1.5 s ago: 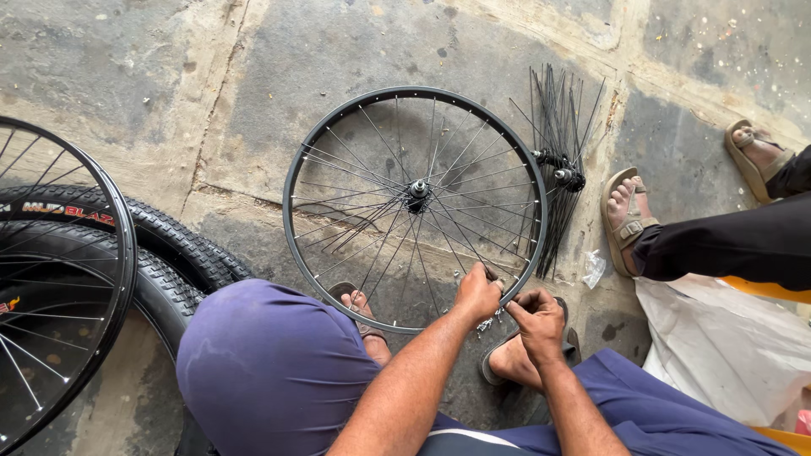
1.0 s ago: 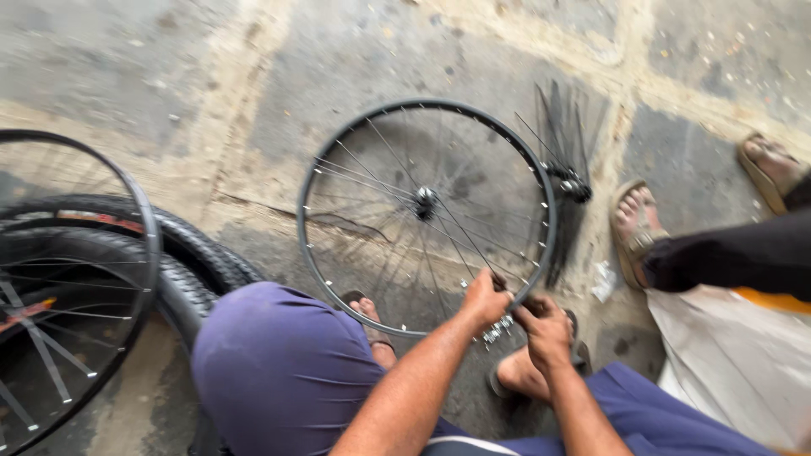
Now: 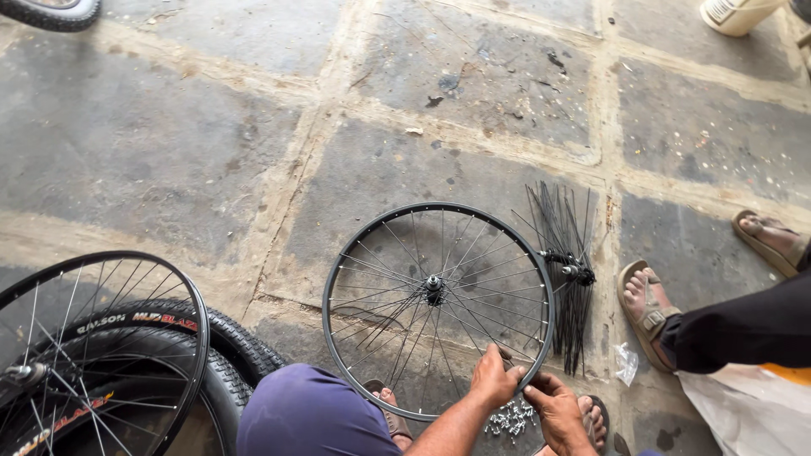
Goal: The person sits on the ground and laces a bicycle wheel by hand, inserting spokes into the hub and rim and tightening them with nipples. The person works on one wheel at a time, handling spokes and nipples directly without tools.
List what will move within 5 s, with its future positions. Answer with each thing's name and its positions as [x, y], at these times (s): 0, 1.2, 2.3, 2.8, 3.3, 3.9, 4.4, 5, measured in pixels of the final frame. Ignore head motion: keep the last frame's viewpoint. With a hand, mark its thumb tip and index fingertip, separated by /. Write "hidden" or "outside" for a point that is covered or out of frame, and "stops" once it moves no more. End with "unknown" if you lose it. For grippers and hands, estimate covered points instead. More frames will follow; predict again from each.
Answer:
left hand: [533, 359]/[508, 343] [514, 366]/[519, 362] [523, 379]/[520, 378] [525, 377]/[524, 376] [531, 367]/[523, 361] [426, 315]/[417, 289] [399, 296]/[391, 287] [421, 330]/[418, 336]
right hand: [518, 377]/[519, 361] [523, 365]/[525, 360] [527, 369]/[531, 364] [529, 369]/[531, 363] [510, 380]/[508, 371] [507, 364]/[505, 366] [498, 372]/[501, 370] [490, 373]/[495, 372]

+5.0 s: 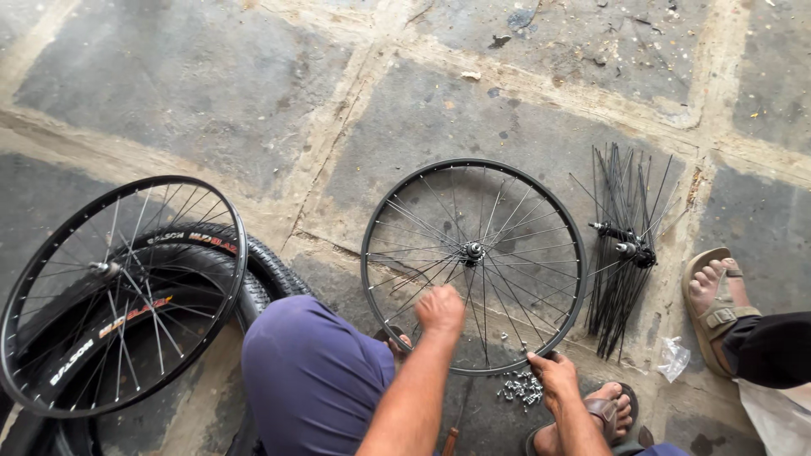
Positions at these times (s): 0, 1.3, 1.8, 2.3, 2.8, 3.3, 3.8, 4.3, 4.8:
black partly laced bicycle wheel: [473, 260] [428, 270] [432, 271] [434, 270] [436, 272] [434, 271] [427, 270] stops
left hand: [452, 285]/[448, 291] [522, 286]/[505, 305] [524, 304]/[511, 311] [527, 308]/[510, 306] [527, 310]/[514, 309] [527, 307]/[515, 308] [532, 326]/[522, 316] [536, 327]/[525, 328] [534, 328]/[523, 331]
right hand: [519, 339]/[525, 339] [570, 342]/[566, 333] [553, 341]/[546, 335] [550, 341]/[548, 331] [537, 337]/[539, 326] [536, 336]/[537, 325] [525, 331]/[524, 320] stops

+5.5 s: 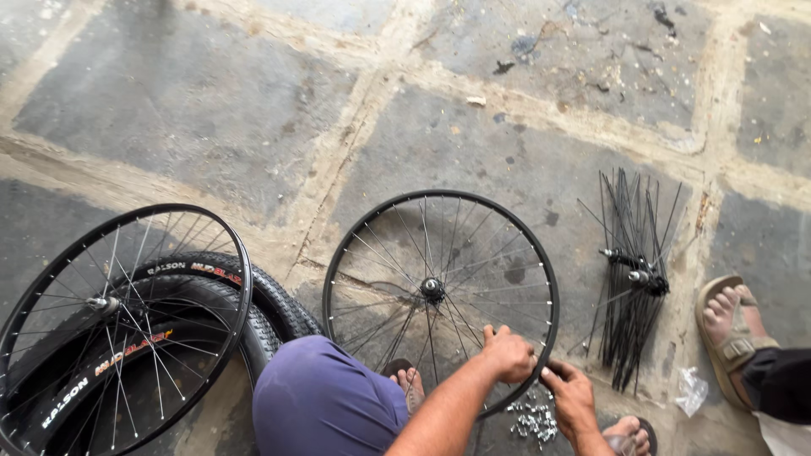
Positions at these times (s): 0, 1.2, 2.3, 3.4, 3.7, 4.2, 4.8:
black partly laced bicycle wheel: [435, 296] [436, 296] [434, 295] [446, 277] stops
left hand: [546, 360]/[536, 358] [545, 362]/[541, 358] [527, 334]/[510, 313] [580, 287]/[557, 287] [550, 326]/[530, 317] [544, 342]/[535, 336] [544, 344]/[533, 341]
right hand: [534, 356]/[533, 343] [536, 358]/[537, 345] [540, 371]/[532, 346] [580, 319]/[573, 314] [576, 344]/[577, 339] [550, 365]/[550, 357] [545, 367]/[545, 357]

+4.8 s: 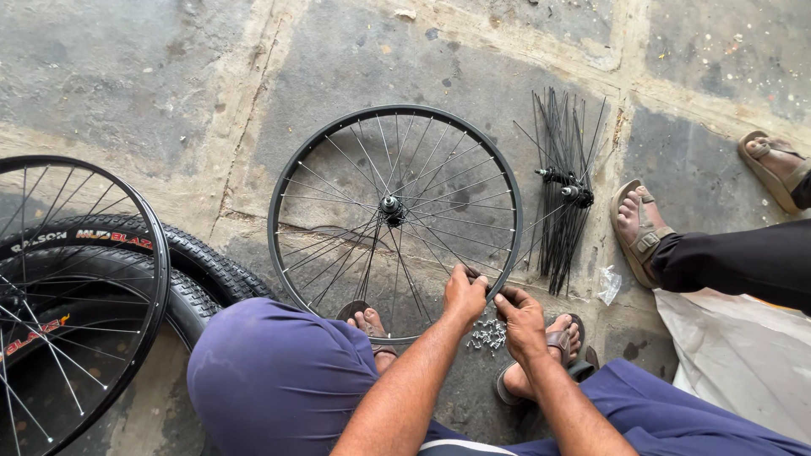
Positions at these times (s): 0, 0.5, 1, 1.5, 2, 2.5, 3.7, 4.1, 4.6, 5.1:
left hand: [490, 265]/[479, 265] [488, 268]/[478, 266] [493, 266]/[478, 260] [500, 263]/[478, 247] [503, 260]/[483, 243] [501, 260]/[479, 245] [484, 294]/[486, 284] [494, 280]/[489, 278] [492, 282]/[485, 270] [403, 232]/[401, 230]
right hand: [490, 286]/[488, 277] [487, 289]/[485, 280] [487, 285]/[492, 278] [487, 277]/[490, 267] [488, 274]/[490, 262] [495, 271]/[492, 264] [481, 283]/[486, 271] [486, 282]/[498, 268] [484, 282]/[490, 273] [471, 283]/[467, 288]

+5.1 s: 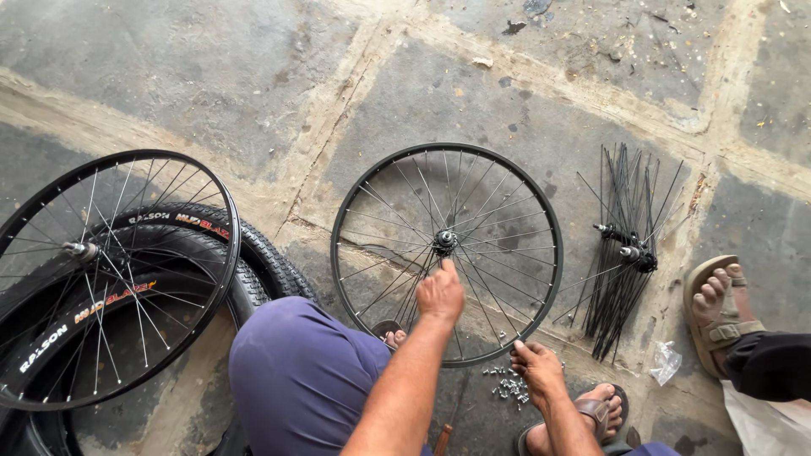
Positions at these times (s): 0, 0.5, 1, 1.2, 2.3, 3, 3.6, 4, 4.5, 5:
black partly laced bicycle wheel: [445, 248] [445, 249] [444, 246] [444, 243] [467, 240] [464, 244] [465, 244] [467, 240] stops
left hand: [450, 264]/[448, 262] [450, 259]/[436, 249] [458, 271]/[447, 272] [446, 290]/[442, 286] [561, 313]/[547, 305] [551, 322]/[532, 316] [560, 325]/[541, 310] [562, 321]/[530, 289] [554, 317]/[524, 298] [553, 339]/[551, 330]
right hand: [512, 328]/[507, 333] [514, 331]/[510, 334] [510, 329]/[507, 328] [512, 331]/[507, 326] [541, 348]/[541, 334] [536, 342]/[551, 344] [537, 341]/[548, 332] [540, 333]/[543, 320] [539, 324]/[542, 312] [534, 329]/[539, 315]

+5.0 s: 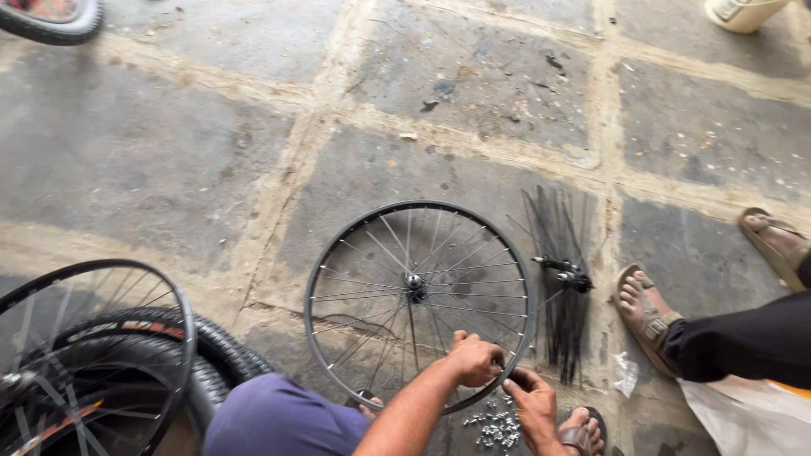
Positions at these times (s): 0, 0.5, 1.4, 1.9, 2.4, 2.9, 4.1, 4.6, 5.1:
black partly laced bicycle wheel: [417, 295] [414, 300] [417, 295] [417, 296] [413, 296] [400, 309] [407, 300] stops
left hand: [513, 377]/[511, 369] [512, 377]/[504, 374] [513, 373]/[508, 368] [516, 369]/[509, 369] [459, 354]/[440, 337] [489, 375]/[474, 367] [502, 346]/[492, 338] [501, 345]/[490, 340] [506, 343]/[490, 333]
right hand: [498, 372]/[500, 357] [497, 378]/[497, 365] [498, 370]/[501, 357] [504, 373]/[502, 360] [475, 374]/[512, 351] [500, 355]/[513, 334] [509, 375]/[515, 368] [503, 370]/[512, 368] [504, 365]/[510, 355]

